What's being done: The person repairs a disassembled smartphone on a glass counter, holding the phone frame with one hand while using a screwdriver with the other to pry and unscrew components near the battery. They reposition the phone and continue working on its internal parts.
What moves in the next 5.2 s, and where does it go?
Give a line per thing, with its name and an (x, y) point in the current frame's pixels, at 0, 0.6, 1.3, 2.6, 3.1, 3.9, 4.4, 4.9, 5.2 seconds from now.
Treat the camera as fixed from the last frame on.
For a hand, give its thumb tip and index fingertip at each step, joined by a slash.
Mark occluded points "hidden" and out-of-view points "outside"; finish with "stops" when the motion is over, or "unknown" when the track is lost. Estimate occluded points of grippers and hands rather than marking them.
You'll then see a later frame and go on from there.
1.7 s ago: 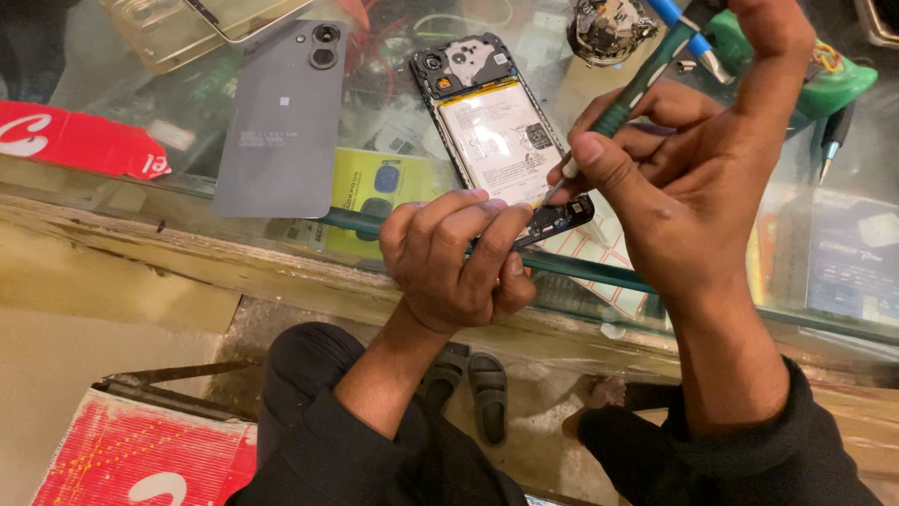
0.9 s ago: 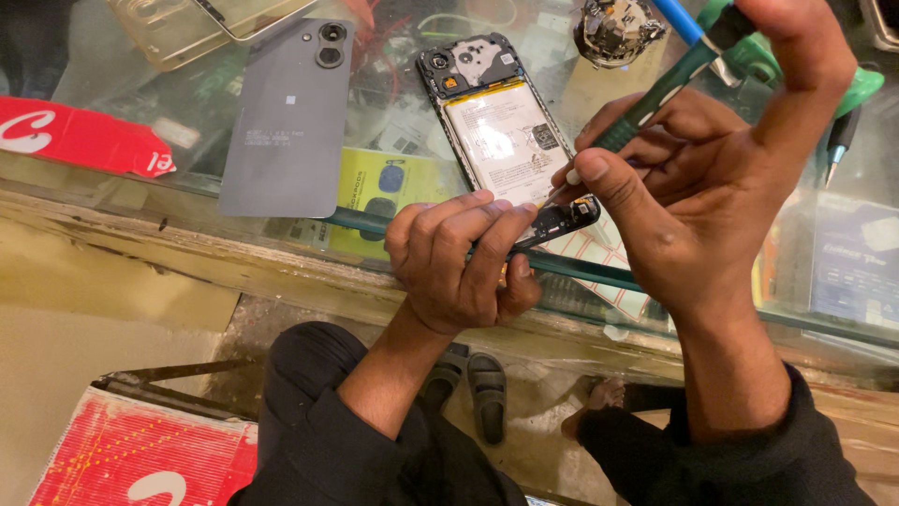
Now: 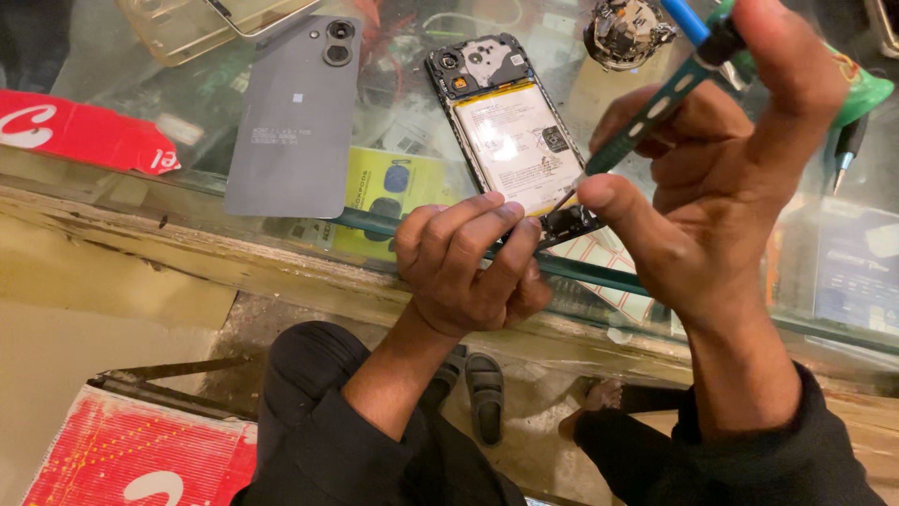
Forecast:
green precision screwdriver: (649, 119) (655, 119) (648, 119) (593, 118) (803, 125) (756, 183) (657, 156) (644, 158) (680, 157)
left hand: (531, 252)/(532, 224) (529, 252)/(533, 224) (533, 251)/(534, 227) (524, 243)/(525, 226) (528, 235)/(530, 205) (534, 259)/(536, 226) stops
right hand: (572, 181)/(756, 34) (572, 185)/(756, 37) (572, 189)/(751, 36) (546, 164)/(668, 58) (701, 158)/(898, 95) (738, 161)/(749, 169) (656, 162)/(661, 137) (646, 167)/(648, 141) (689, 160)/(685, 140)

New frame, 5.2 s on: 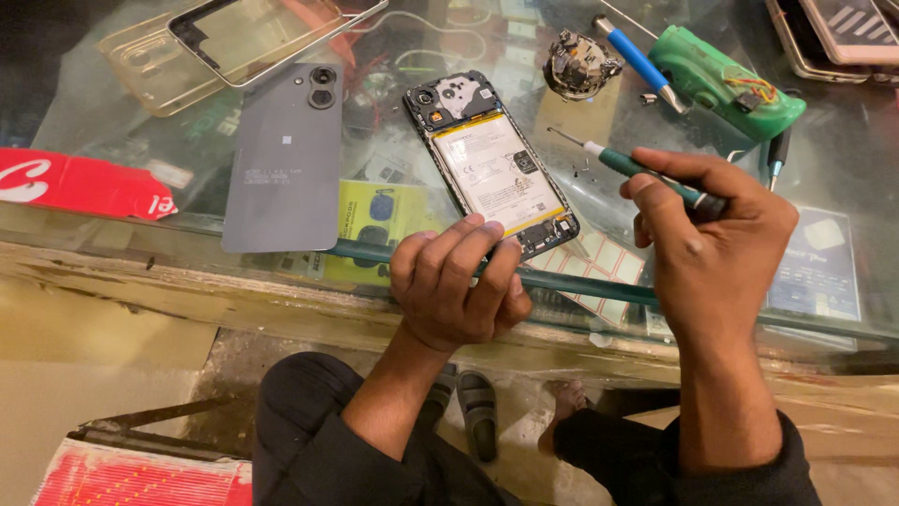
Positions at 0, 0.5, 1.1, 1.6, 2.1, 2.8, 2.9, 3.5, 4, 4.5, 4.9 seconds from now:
green precision screwdriver: (639, 171) (682, 247) (656, 258) (653, 258) (654, 259) (651, 258) (651, 258) (650, 260) (646, 264) (660, 261) (655, 258)
right hand: (647, 174)/(642, 156) (700, 256)/(686, 238) (679, 258)/(661, 246) (674, 258)/(656, 244) (676, 259)/(658, 239) (676, 255)/(652, 249) (675, 255)/(651, 249) (679, 256)/(653, 245) (665, 261)/(649, 248) (684, 259)/(666, 247) (676, 254)/(658, 239)

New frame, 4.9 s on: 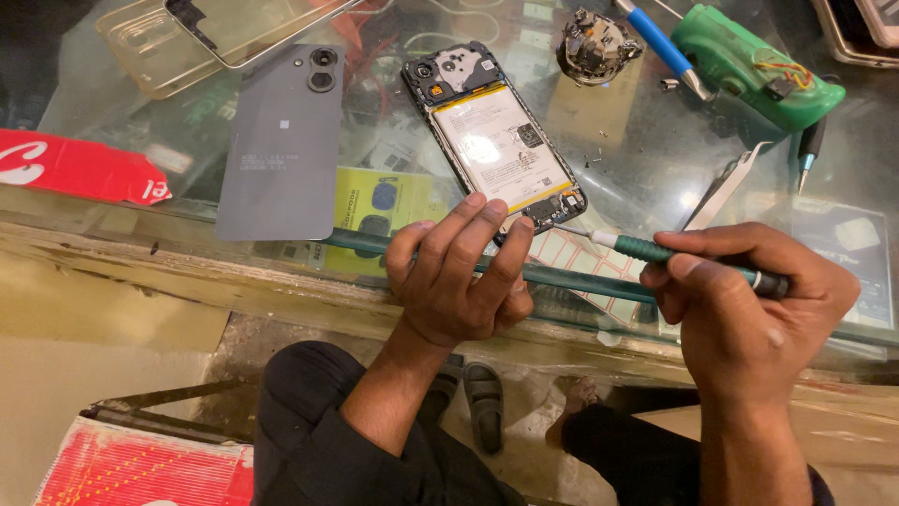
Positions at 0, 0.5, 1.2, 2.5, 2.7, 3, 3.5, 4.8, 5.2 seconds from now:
green precision screwdriver: (669, 256) (668, 256) (670, 257) (669, 257) (667, 256) (727, 224) (683, 135) (648, 143) (601, 143)
right hand: (692, 252)/(674, 236) (692, 252)/(669, 246) (692, 254)/(674, 237) (694, 251)/(674, 239) (691, 252)/(674, 237) (733, 237)/(743, 226) (653, 159)/(803, 69) (596, 179)/(729, 102) (552, 189)/(669, 68)

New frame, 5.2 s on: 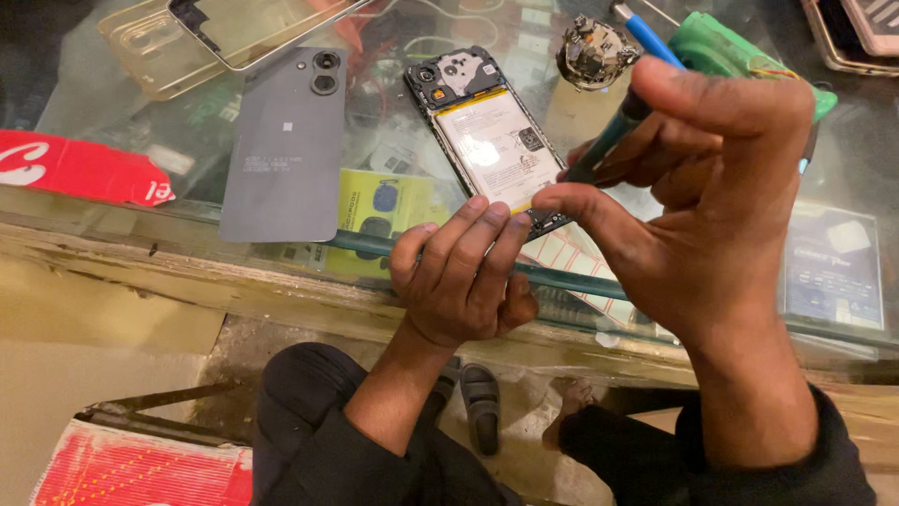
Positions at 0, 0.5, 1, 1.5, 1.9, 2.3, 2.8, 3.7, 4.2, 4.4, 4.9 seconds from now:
green precision screwdriver: (601, 146) (615, 154) (575, 164) (604, 180) (614, 170) (622, 167) (615, 171) (763, 209) (737, 195) (720, 193) (727, 193)
left hand: (517, 268)/(520, 217) (521, 268)/(522, 214) (518, 270)/(518, 216) (518, 270)/(516, 215) (520, 270)/(520, 217) (520, 270)/(521, 216) (522, 264)/(520, 214) (480, 224)/(516, 182) (479, 228)/(509, 195) (479, 231)/(508, 199) (474, 232)/(503, 202)
right hand: (552, 192)/(669, 74) (580, 208)/(694, 113) (535, 204)/(638, 84) (548, 209)/(686, 113) (557, 206)/(687, 104) (577, 204)/(698, 117) (557, 205)/(705, 137) (766, 203)/(757, 176) (732, 182)/(737, 174) (716, 182)/(723, 166) (739, 179)/(725, 189)

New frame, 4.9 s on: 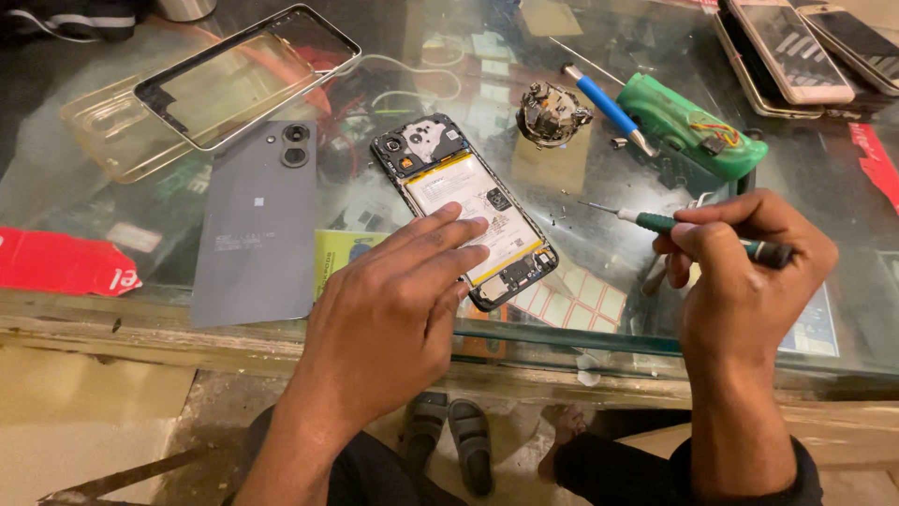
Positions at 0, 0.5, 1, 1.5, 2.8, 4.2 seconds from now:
green precision screwdriver: (685, 231) (676, 231) (665, 228) (676, 230) (648, 321) (631, 317)
left hand: (452, 285)/(478, 254) (443, 284)/(474, 253) (446, 285)/(475, 254) (449, 285)/(479, 254) (479, 294)/(491, 275) (481, 274)/(492, 255)
right hand: (695, 218)/(683, 228) (682, 220)/(677, 225) (672, 219)/(663, 219) (691, 228)/(680, 230) (642, 321)/(654, 310) (627, 319)/(638, 292)

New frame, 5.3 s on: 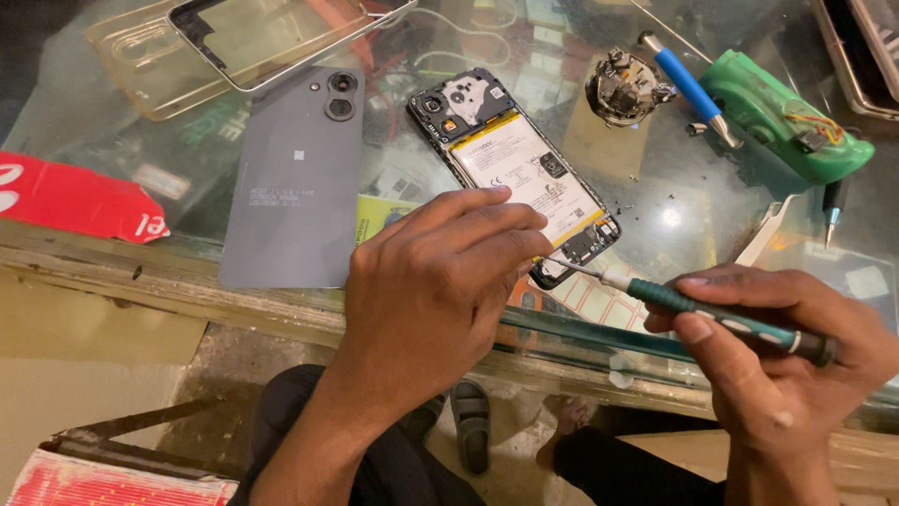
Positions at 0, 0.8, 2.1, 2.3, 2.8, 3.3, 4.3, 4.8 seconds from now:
green precision screwdriver: (691, 308) (687, 303) (687, 305) (684, 308) (693, 294) (733, 271) (704, 257) (706, 261)
right hand: (688, 308)/(704, 284) (684, 299)/(698, 280) (685, 304)/(699, 282) (673, 311)/(689, 288) (681, 306)/(700, 285) (733, 286)/(740, 267) (692, 267)/(742, 223) (693, 269)/(741, 239)

